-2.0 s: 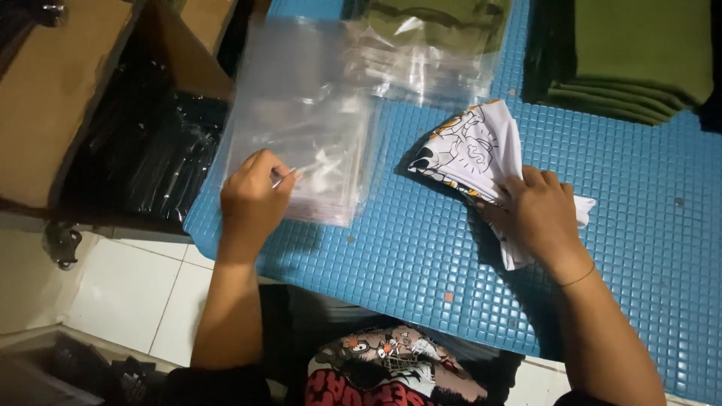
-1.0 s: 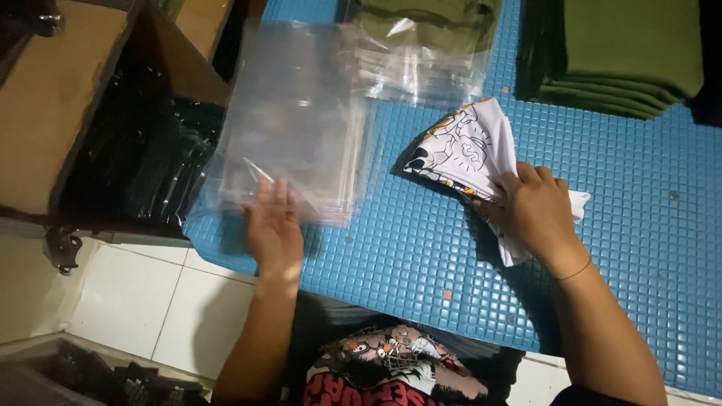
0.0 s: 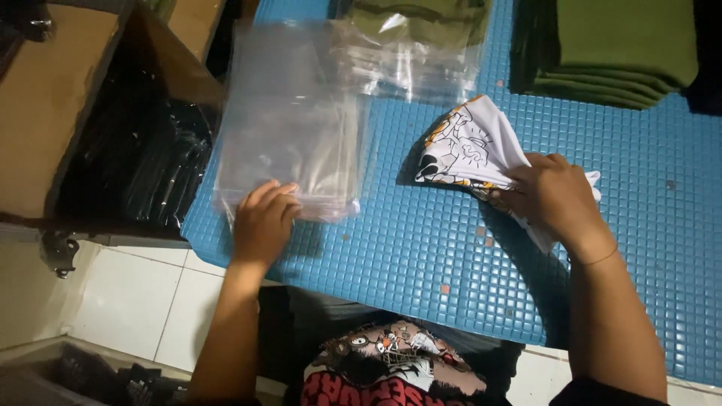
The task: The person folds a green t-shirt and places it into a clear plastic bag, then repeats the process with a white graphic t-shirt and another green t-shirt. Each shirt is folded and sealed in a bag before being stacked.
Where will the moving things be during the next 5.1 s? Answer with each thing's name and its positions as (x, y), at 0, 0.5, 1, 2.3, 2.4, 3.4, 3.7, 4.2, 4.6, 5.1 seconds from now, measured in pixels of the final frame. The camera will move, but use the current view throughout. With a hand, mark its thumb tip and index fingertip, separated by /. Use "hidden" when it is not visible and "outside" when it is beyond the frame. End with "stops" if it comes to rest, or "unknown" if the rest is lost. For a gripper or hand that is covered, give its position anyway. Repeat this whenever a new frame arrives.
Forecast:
white graphic t-shirt: (493, 164) (506, 166) (482, 240) (455, 200) (457, 189) (462, 172) (465, 166) (482, 182) (497, 162) (501, 158)
clear plastic bag: (291, 130) (308, 121) (336, 128) (333, 139) (336, 134) (373, 105) (395, 94) (486, 88) (518, 87) (522, 87)
left hand: (295, 204)/(297, 207) (321, 172)/(322, 179) (382, 201)/(368, 171) (396, 201)/(406, 181) (393, 197)/(403, 171) (443, 203)/(437, 172) (477, 192)/(487, 193) (465, 163)/(441, 85) (512, 178)/(506, 103) (461, 131)/(447, 84)
right hand: (500, 197)/(507, 178) (521, 201)/(526, 187) (519, 259)/(497, 248) (475, 226)/(474, 210) (473, 216)/(477, 201) (458, 191)/(460, 197) (471, 187)/(486, 199) (473, 189)/(480, 183) (475, 179)/(482, 174) (503, 178)/(510, 196)

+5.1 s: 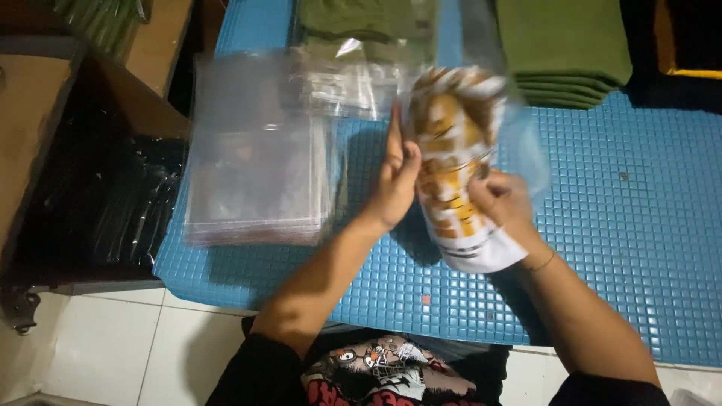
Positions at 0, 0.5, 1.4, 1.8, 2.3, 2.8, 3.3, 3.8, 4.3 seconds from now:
white graphic t-shirt: (463, 167) (418, 173) (479, 143) (468, 149) (472, 149) (486, 145) (434, 158) (427, 167) (448, 205)
clear plastic bag: (468, 101) (415, 144) (471, 107) (461, 109) (468, 121) (499, 128) (423, 159) (449, 189) (498, 233)
left hand: (418, 147)/(401, 103) (414, 180)/(409, 155) (483, 248)/(461, 207) (479, 207)/(477, 188) (467, 267)/(457, 218) (501, 224)/(458, 156) (369, 149)/(406, 127) (366, 141)/(397, 128) (344, 141)/(370, 129)
right hand: (467, 185)/(476, 202) (444, 205)/(441, 200) (483, 166)/(493, 176) (464, 173)/(480, 174) (487, 170)/(494, 168) (483, 170)/(476, 180) (444, 199)/(446, 194) (446, 209)/(454, 199) (473, 238)/(480, 227)

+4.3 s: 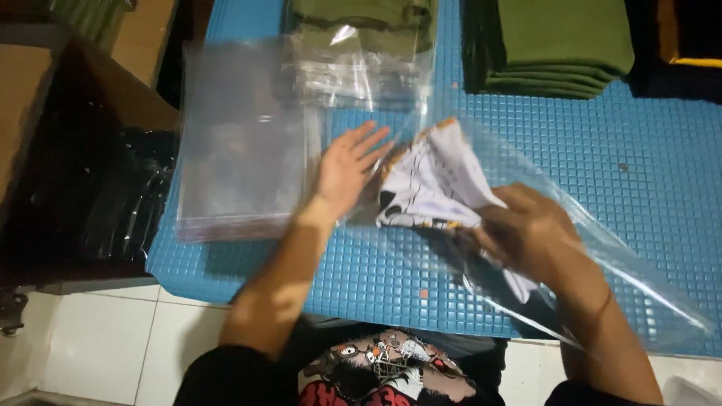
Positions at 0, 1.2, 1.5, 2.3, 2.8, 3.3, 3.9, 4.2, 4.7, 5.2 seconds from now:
white graphic t-shirt: (446, 197) (447, 209) (447, 214) (439, 218) (448, 210) (442, 209) (475, 213) (468, 213) (391, 175) (391, 167)
clear plastic bag: (496, 226) (472, 227) (470, 229) (466, 230) (464, 227) (448, 226) (474, 230) (465, 232) (402, 195) (404, 189)
left hand: (338, 132)/(365, 119) (371, 182)/(396, 159) (371, 184)/(395, 160) (381, 190)/(397, 163) (412, 224)/(421, 174) (429, 259)/(433, 243) (384, 176)/(388, 162) (419, 227)/(397, 170) (373, 219)/(360, 196) (415, 240)/(407, 239)
right hand: (471, 231)/(478, 220) (399, 255)/(380, 231) (402, 252)/(370, 232) (470, 245)/(475, 196) (583, 266)/(577, 261) (540, 224)/(538, 225) (419, 329)/(409, 296) (514, 245)/(543, 223) (483, 174)/(479, 146) (498, 239)/(499, 250)

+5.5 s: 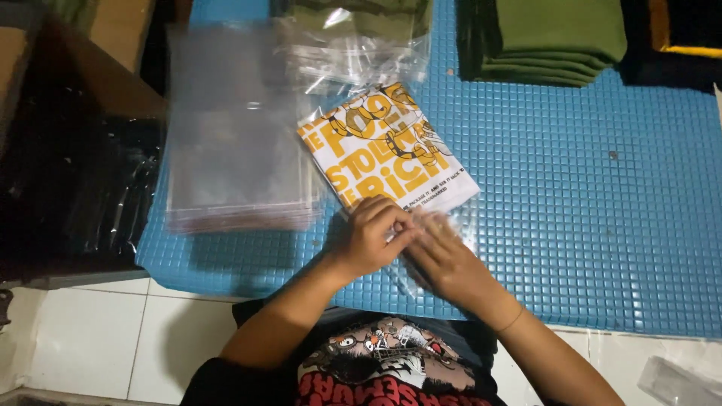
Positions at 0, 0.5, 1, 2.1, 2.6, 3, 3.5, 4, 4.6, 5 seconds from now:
white graphic t-shirt: (387, 161) (386, 163) (397, 168) (418, 173) (415, 173) (418, 173) (420, 175) (422, 178) (412, 173) (403, 181)
clear plastic bag: (397, 183) (394, 179) (409, 187) (432, 190) (429, 190) (432, 190) (432, 192) (435, 194) (426, 185) (421, 190)
left hand: (421, 229)/(413, 228) (436, 237)/(427, 234) (407, 188)/(397, 138) (382, 150)/(381, 125) (392, 154)/(381, 118) (361, 135)/(349, 108) (367, 151)/(343, 123) (375, 156)/(352, 124) (362, 153)/(347, 141) (367, 164)/(354, 147)
right hand: (402, 266)/(399, 243) (399, 233)/(374, 180) (375, 222)/(379, 176) (400, 198)/(393, 155) (388, 189)/(389, 147) (364, 173)/(361, 124) (364, 173)/(369, 129) (442, 244)/(433, 200) (444, 209)/(412, 196) (443, 206)/(414, 193)

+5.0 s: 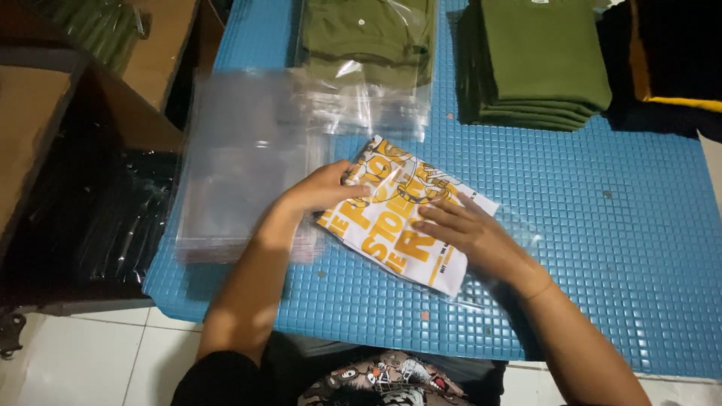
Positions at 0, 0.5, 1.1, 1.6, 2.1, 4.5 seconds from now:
white graphic t-shirt: (406, 214) (399, 207) (398, 206) (445, 205) (396, 233) hidden
clear plastic bag: (423, 223) (414, 222) (411, 223) (457, 223) (405, 256) hidden
left hand: (372, 198)/(359, 182) (398, 199)/(392, 160) (431, 269)/(445, 216) (427, 232)/(428, 218) (355, 214)/(373, 193) unknown
right hand: (444, 239)/(417, 226) (446, 252)/(417, 215) (494, 204)/(490, 198) (518, 212)/(534, 207) (429, 360)/(387, 317) (484, 57)/(498, 21)

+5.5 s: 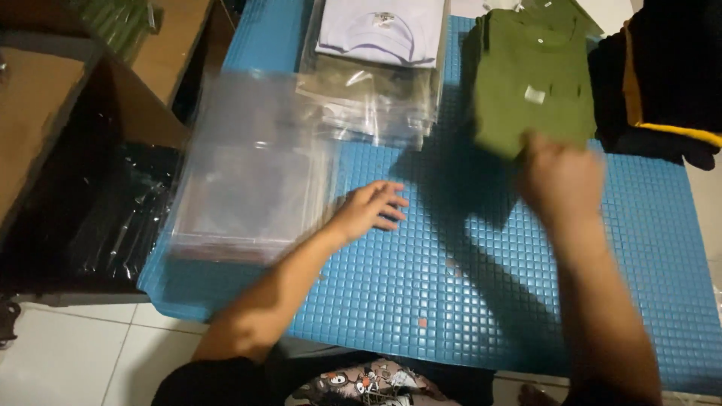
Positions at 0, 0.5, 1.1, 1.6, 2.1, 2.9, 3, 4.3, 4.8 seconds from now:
green t-shirt: (534, 90) (437, 244) (444, 243) (429, 228) (490, 210) (465, 189) (463, 184) (475, 188) (475, 191)
clear plastic bag: (250, 162) (250, 162) (250, 162) (250, 162) (272, 169) (273, 170) (272, 170) (303, 182) (284, 183)
left hand: (393, 186)/(403, 190) (385, 225)/(396, 193) (400, 236)/(391, 198) (337, 175)/(326, 165) (301, 182)/(283, 170) (288, 161)/(281, 162) (304, 187)/(291, 164) (324, 259)/(309, 242) (240, 271)/(273, 270)
right hand: (526, 145)/(530, 151) (439, 211)/(443, 178) (454, 210)/(487, 208) (453, 215)/(472, 172) (513, 182)/(501, 166) (462, 226)/(471, 212) (462, 225)/(472, 211) (477, 211)/(479, 193) (473, 215)/(478, 195)

